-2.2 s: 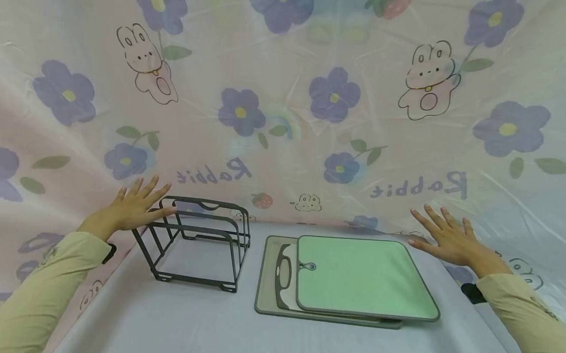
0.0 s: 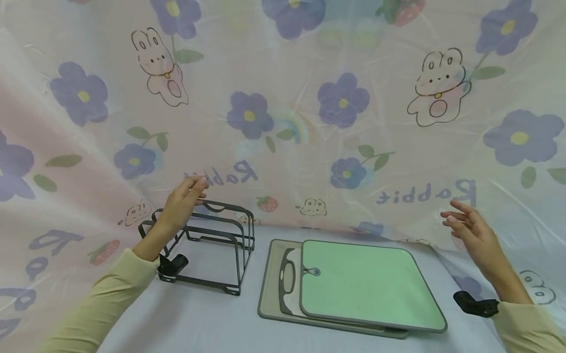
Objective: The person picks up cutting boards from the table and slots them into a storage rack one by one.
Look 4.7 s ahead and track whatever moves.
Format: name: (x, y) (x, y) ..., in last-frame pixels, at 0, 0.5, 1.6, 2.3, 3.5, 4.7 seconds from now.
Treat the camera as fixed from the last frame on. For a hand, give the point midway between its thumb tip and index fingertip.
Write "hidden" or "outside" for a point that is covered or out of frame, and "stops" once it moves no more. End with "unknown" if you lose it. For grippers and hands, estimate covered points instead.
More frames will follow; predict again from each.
left hand: (207, 180) (228, 183) (271, 197) (287, 220) (292, 252) (299, 266)
right hand: (454, 213) (448, 221) (438, 238) (436, 247) (438, 266) (432, 284)

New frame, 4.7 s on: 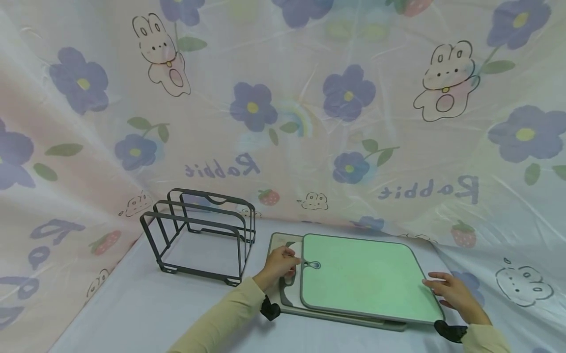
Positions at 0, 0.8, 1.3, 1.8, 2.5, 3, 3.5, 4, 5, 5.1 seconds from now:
green cutting board with grey rim: (368, 277) (368, 277) (367, 277) (366, 277) (366, 276) (367, 276) (368, 276) (366, 272) (358, 265) (357, 264)
left hand: (300, 260) (307, 264) (308, 265) (307, 268) (307, 269) (309, 268) (310, 268) (306, 263) (296, 250) (296, 249)

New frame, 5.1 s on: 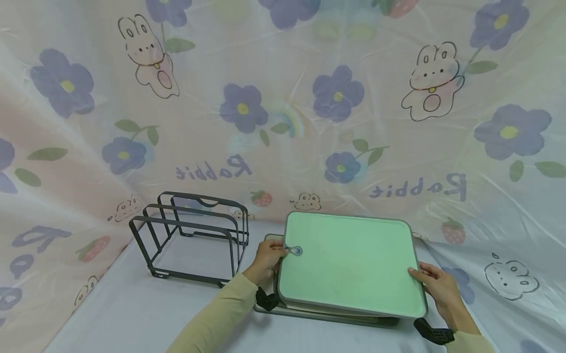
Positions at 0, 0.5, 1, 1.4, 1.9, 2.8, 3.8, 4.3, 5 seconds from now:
green cutting board with grey rim: (350, 263) (346, 258) (346, 251) (348, 247) (350, 239) (356, 225) (352, 203) (342, 190) (321, 174)
left hand: (289, 249) (285, 241) (284, 233) (283, 229) (282, 221) (283, 204) (273, 181) (263, 168) (245, 152)
right hand: (417, 267) (415, 263) (415, 258) (421, 252) (425, 247) (433, 239) (431, 221) (419, 207) (393, 190)

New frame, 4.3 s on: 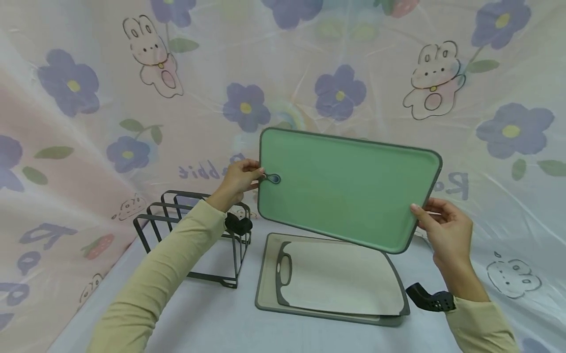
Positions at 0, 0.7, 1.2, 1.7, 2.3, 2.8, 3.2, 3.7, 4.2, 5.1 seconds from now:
green cutting board with grey rim: (344, 188) (323, 172) (303, 167) (288, 164) (271, 160) (256, 158) (242, 160) (227, 163) (214, 169) (208, 174)
left hand: (265, 167) (247, 151) (232, 148) (219, 145) (203, 143) (190, 140) (176, 143) (161, 148) (149, 156) (139, 163)
right hand: (420, 205) (395, 189) (372, 184) (355, 182) (338, 176) (323, 175) (309, 176) (293, 177) (280, 181) (273, 183)

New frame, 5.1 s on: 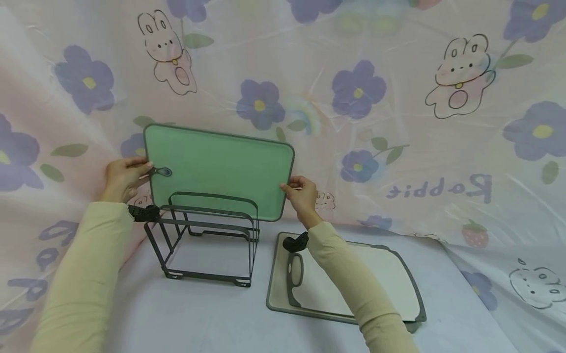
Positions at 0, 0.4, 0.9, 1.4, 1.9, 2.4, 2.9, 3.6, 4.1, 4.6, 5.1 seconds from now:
green cutting board with grey rim: (220, 173) (212, 176) (203, 184) (201, 191) (199, 199) (198, 204) stops
left hand: (152, 161) (143, 168) (135, 178) (134, 190) (130, 199) (128, 208) (128, 212) (130, 213) (135, 227) stops
right hand: (285, 183) (278, 185) (271, 191) (269, 192) (268, 194) (267, 197) (266, 198) (267, 198) (267, 207) (268, 207) (272, 200)

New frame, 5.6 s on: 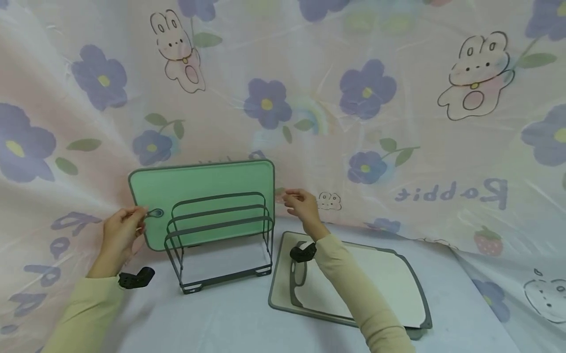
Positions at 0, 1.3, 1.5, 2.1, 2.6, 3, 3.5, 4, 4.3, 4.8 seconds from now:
left hand: (145, 208) (212, 183) (227, 184) (269, 192) (299, 206) (306, 218) (311, 231) (311, 246) (308, 253) (304, 261)
right hand: (287, 194) (342, 189) (358, 189) (401, 196) (427, 215) (443, 228) (448, 245) (445, 257) (438, 263) (431, 275)

